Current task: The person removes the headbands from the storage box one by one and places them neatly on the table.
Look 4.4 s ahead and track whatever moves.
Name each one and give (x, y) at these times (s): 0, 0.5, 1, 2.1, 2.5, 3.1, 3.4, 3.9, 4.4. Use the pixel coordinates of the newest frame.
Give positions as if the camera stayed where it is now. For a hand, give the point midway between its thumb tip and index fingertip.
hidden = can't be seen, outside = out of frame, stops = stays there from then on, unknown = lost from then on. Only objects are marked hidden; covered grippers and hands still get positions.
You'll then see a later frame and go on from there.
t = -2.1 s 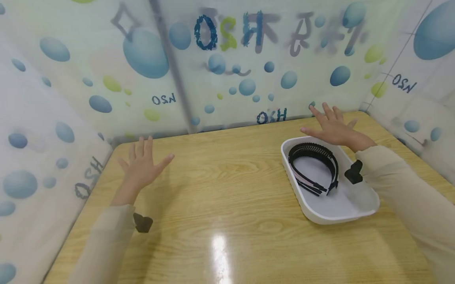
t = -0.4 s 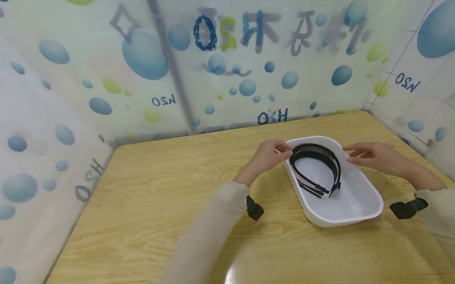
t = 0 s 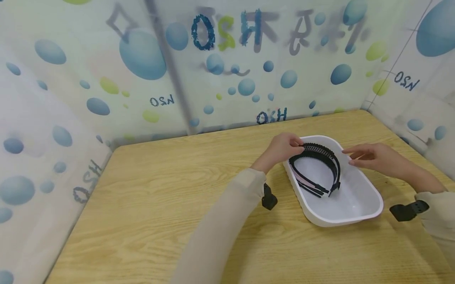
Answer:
black toothed headband: (314, 144) (314, 144) (314, 144) (316, 144) (316, 143) (317, 140) (317, 137) (312, 126) (292, 117)
left hand: (300, 147) (305, 146) (301, 142) (300, 145) (300, 145) (302, 141) (303, 138) (297, 128) (279, 119)

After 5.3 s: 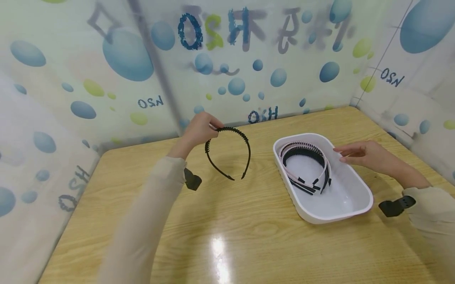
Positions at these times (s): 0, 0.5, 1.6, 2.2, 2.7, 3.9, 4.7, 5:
black toothed headband: (228, 129) (199, 137) (167, 148) (164, 158) (162, 161) stops
left hand: (216, 130) (186, 139) (156, 149) (152, 160) (151, 162) (166, 142) (225, 137) (242, 139)

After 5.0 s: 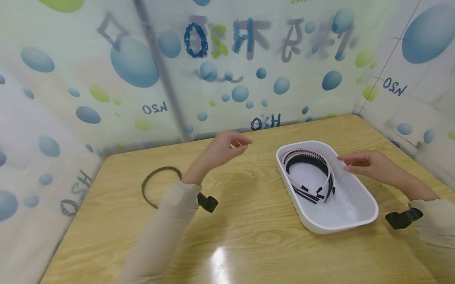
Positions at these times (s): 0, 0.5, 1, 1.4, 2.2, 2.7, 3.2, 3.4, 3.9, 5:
left hand: (246, 145) (274, 149) (293, 150) (299, 148) (296, 144) (300, 147) (299, 148) stops

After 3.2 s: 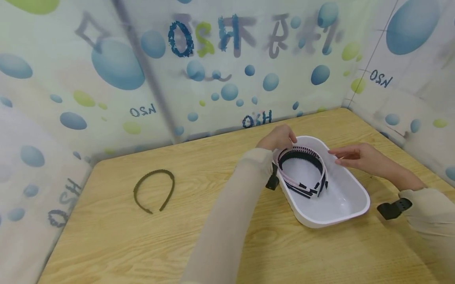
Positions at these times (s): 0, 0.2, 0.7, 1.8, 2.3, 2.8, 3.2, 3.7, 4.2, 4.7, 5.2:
pink toothed headband: (300, 147) (300, 148) (301, 149) (301, 146) (302, 142) (297, 130) (277, 121) (248, 125) (226, 133) (205, 145) (199, 153)
left hand: (290, 144) (290, 146) (290, 149) (290, 147) (292, 144) (287, 132) (266, 123) (237, 126) (215, 135) (195, 145) (188, 153)

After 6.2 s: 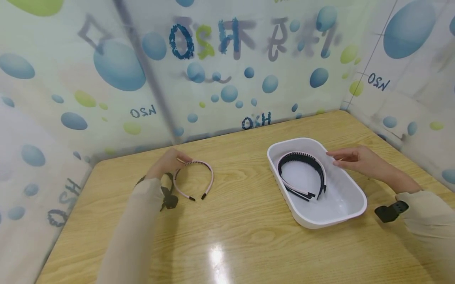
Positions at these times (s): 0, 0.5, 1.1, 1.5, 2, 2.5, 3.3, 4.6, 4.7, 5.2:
left hand: (184, 163) (183, 164) (186, 160) (198, 153) (231, 148) (266, 146) (293, 151) (288, 154) (288, 154) (291, 152)

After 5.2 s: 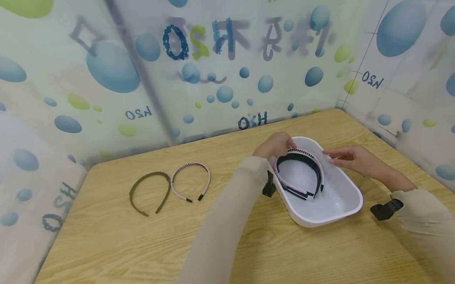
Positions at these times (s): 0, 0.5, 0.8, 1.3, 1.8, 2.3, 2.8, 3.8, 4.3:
pink toothed headband: (299, 150) (299, 142) (297, 136) (292, 127) (273, 124) (255, 128) (241, 136) (233, 150) (232, 153)
left hand: (287, 151) (288, 143) (287, 138) (282, 128) (264, 125) (246, 130) (233, 137) (225, 150) (223, 152)

